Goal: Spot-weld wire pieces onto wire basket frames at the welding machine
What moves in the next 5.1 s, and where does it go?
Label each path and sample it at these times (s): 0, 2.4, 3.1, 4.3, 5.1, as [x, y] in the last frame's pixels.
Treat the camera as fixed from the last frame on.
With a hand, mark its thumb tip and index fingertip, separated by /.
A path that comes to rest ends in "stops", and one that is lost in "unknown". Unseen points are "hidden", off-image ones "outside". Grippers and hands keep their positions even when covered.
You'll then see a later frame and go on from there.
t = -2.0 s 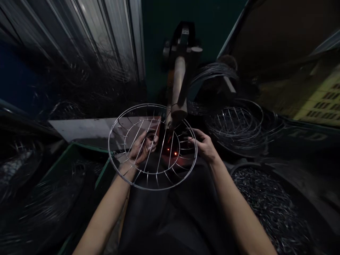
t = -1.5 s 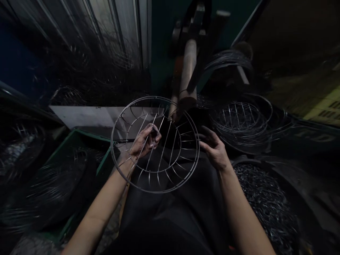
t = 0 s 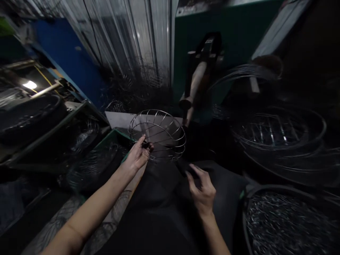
round wire basket frame: [158, 136] hidden [182, 169] [190, 163] [190, 153]
short wire piece: hidden hidden hidden [193, 159] [192, 148]
right hand: [189, 174]/[189, 166] [259, 200]/[268, 204] unknown

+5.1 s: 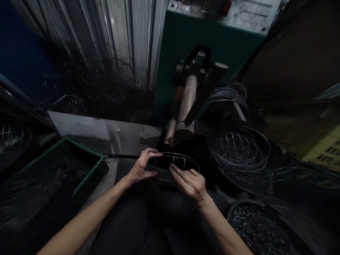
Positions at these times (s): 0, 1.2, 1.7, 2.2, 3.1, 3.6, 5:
round wire basket frame: [171, 166] [145, 144] [153, 163] [162, 185] [170, 172] [175, 166] [162, 151]
right hand: [175, 175]/[168, 169] [164, 167]/[159, 157] [236, 216]/[237, 215] unknown

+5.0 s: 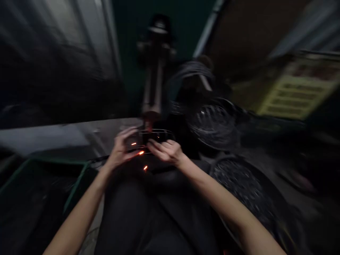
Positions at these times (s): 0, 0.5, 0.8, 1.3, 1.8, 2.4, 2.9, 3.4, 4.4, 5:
round wire basket frame: [149, 142] [152, 158] [155, 168] [160, 159] [160, 157] [162, 156] [162, 153] [162, 147] [164, 150] [165, 149]
short wire piece: hidden hidden hidden [179, 167] [163, 153] [162, 150] [162, 149] [171, 163] [165, 150] [163, 148]
right hand: [156, 154]/[149, 148] [219, 168]/[219, 165] unknown

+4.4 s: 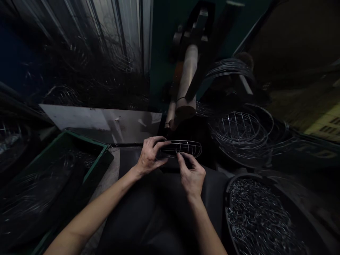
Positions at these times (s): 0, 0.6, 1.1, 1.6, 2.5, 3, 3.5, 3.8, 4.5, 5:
round wire basket frame: [178, 149] [178, 148] [179, 145] [178, 142] [171, 147] [171, 169] [174, 169] [177, 168] [179, 163] [177, 154]
short wire piece: [179, 149] [177, 147] [177, 144] [177, 138] hidden hidden hidden hidden hidden hidden
short wire piece: hidden hidden hidden hidden hidden hidden [204, 193] [187, 176] [177, 163] [176, 150]
left hand: [168, 156]/[170, 142] [166, 154]/[168, 141] [166, 152]/[168, 138] [166, 148]/[168, 134] [157, 152]/[157, 136] [158, 168]/[162, 150] [161, 166]/[166, 151] [164, 169]/[172, 153] [164, 166]/[173, 150] [162, 160]/[168, 146]
right hand: [179, 155]/[178, 154] [177, 152]/[175, 151] [178, 149]/[176, 148] [177, 144]/[176, 144] [250, 198]/[249, 201] unknown

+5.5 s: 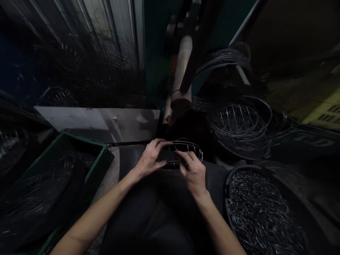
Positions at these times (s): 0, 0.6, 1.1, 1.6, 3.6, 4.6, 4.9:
round wire basket frame: [178, 155] [179, 153] [177, 142] [178, 139] [166, 162] [174, 148] [175, 146]
short wire piece: [176, 149] [176, 148] [177, 138] [176, 135] hidden hidden hidden
left hand: [164, 159]/[172, 144] [164, 157]/[170, 142] [164, 150]/[170, 135] [164, 148]/[168, 133] [150, 161]/[150, 147] [164, 154]/[168, 139] [164, 152]/[169, 137]
right hand: [180, 156]/[174, 152] [184, 160]/[172, 153] [183, 154]/[171, 146] [184, 150]/[171, 143] [213, 191]/[210, 186] [179, 156]/[168, 152] [179, 155]/[168, 151]

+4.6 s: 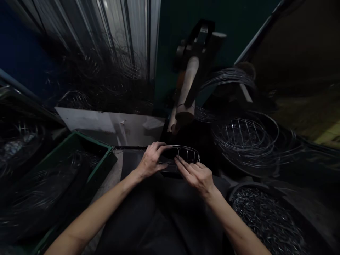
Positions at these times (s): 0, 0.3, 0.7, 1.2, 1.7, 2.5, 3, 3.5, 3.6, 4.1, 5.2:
round wire basket frame: [177, 157] [178, 155] [181, 163] [183, 165] [181, 169] [181, 172] [183, 173] [182, 171] [181, 170] [182, 162] [180, 146]
short wire piece: [178, 152] [178, 150] [181, 160] [184, 162] [181, 166] [182, 169] [181, 170] [180, 168] [179, 168] [179, 160] [179, 144]
left hand: [167, 162]/[172, 147] [167, 160]/[173, 146] [171, 165]/[177, 150] [173, 168]/[179, 152] [169, 174]/[175, 158] [170, 177]/[176, 162] [170, 177]/[175, 162] [169, 176]/[173, 162] [168, 176]/[173, 162] [170, 167]/[173, 153] [170, 151]/[172, 139]
right hand: [182, 166]/[171, 161] [182, 165]/[171, 159] [184, 164]/[182, 159] [182, 169]/[186, 160] [181, 177]/[182, 171] [181, 181]/[184, 171] [181, 181]/[187, 172] [179, 182]/[186, 173] [179, 181]/[186, 173] [179, 172]/[185, 163] [179, 153]/[185, 146]

